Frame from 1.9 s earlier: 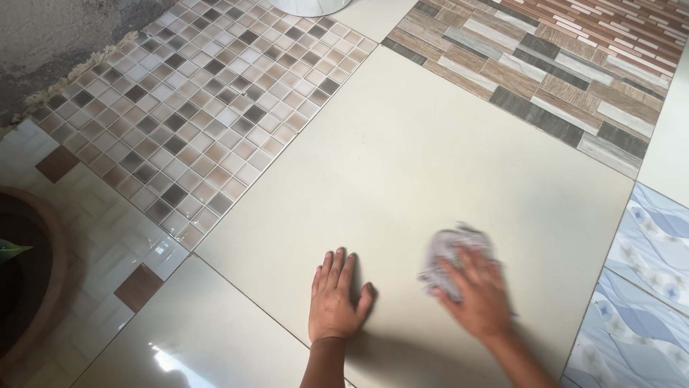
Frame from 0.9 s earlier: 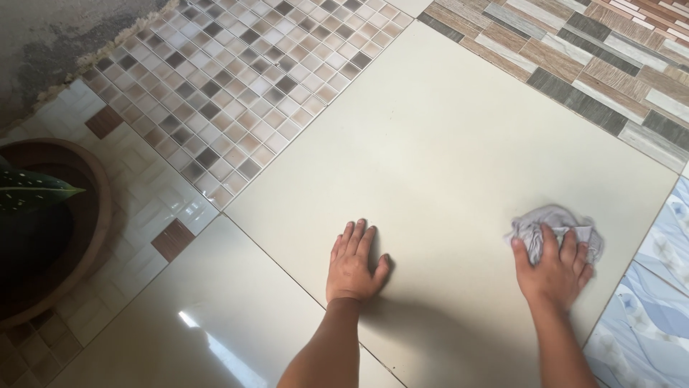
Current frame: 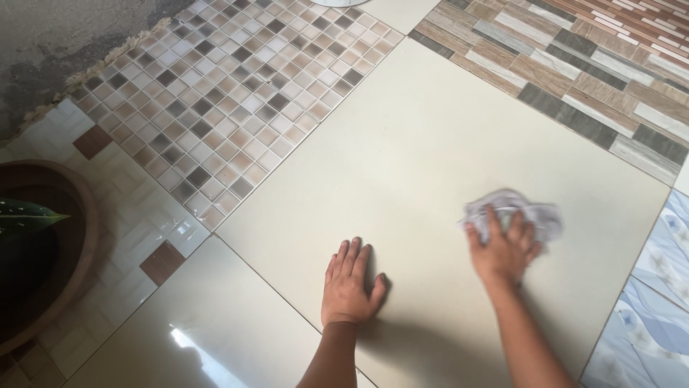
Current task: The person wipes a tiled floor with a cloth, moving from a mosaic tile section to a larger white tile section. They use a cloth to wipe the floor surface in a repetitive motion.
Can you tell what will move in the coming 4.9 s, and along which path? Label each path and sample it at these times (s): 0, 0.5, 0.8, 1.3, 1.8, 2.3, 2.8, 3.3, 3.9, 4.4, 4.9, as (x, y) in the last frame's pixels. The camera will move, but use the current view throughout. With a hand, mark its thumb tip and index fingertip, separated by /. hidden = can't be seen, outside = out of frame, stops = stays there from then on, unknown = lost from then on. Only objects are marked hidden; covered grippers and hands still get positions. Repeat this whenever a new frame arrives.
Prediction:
crumpled light grey cloth: (510, 218) (537, 213) (451, 243) (455, 176) (465, 182) (626, 272) (435, 273) (501, 253) (464, 231) (478, 237) (415, 241)
right hand: (466, 228)/(489, 207) (504, 216)/(525, 193) (425, 278)/(422, 252) (421, 191)/(427, 169) (439, 201)/(442, 182) (584, 257)/(608, 245) (407, 312)/(405, 282) (456, 257)/(481, 235) (417, 247)/(438, 217) (455, 256)/(473, 243) (390, 277)/(388, 243)

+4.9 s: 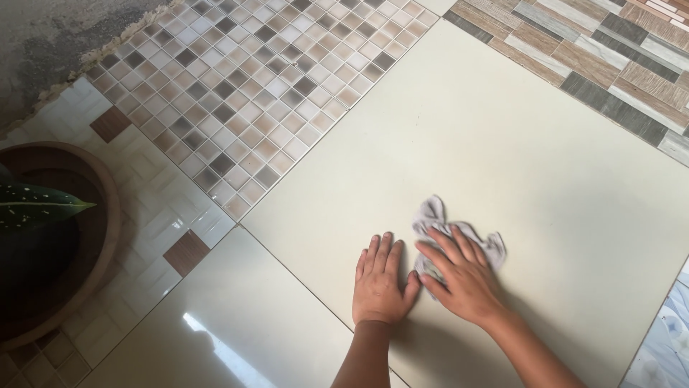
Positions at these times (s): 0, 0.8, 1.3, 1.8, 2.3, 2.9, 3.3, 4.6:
crumpled light grey cloth: (452, 244) (479, 203) (456, 229) (397, 158) (464, 157) (506, 181) (572, 205) (533, 236)
left hand: (412, 274)/(397, 241) (409, 266)/(393, 235) (405, 267)/(390, 236) (409, 268)/(375, 230) (406, 266)/(374, 228) (407, 267)/(374, 229) (405, 265)/(372, 226) (540, 333)/(500, 242)
right hand: (424, 280)/(422, 244) (462, 224)/(470, 188) (447, 256)/(451, 210) (379, 184)/(388, 144) (432, 176)/(455, 140) (469, 197)/(497, 164) (529, 230)/(554, 193) (522, 273)/(520, 228)

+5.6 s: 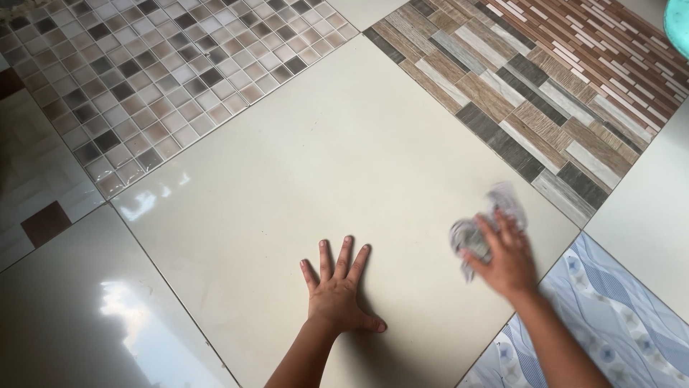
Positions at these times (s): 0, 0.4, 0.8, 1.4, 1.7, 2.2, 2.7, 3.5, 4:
crumpled light grey cloth: (486, 228) (446, 255) (476, 226) (489, 240) (354, 263) (441, 256) (410, 204) (384, 225) (387, 212)
left hand: (383, 339)/(365, 247) (384, 339)/(366, 246) (383, 339)/(366, 247) (320, 320)/(301, 261) (300, 312)/(275, 257) (318, 328)/(281, 258) (303, 283)/(271, 235) (274, 249)/(257, 219) (261, 233)/(236, 200)
right hand: (461, 251)/(477, 213) (429, 291)/(441, 247) (440, 241)/(468, 212) (446, 243)/(479, 223) (340, 306)/(344, 262) (408, 277)/(428, 245) (372, 221)/(394, 191) (370, 250)/(375, 226) (383, 223)/(396, 201)

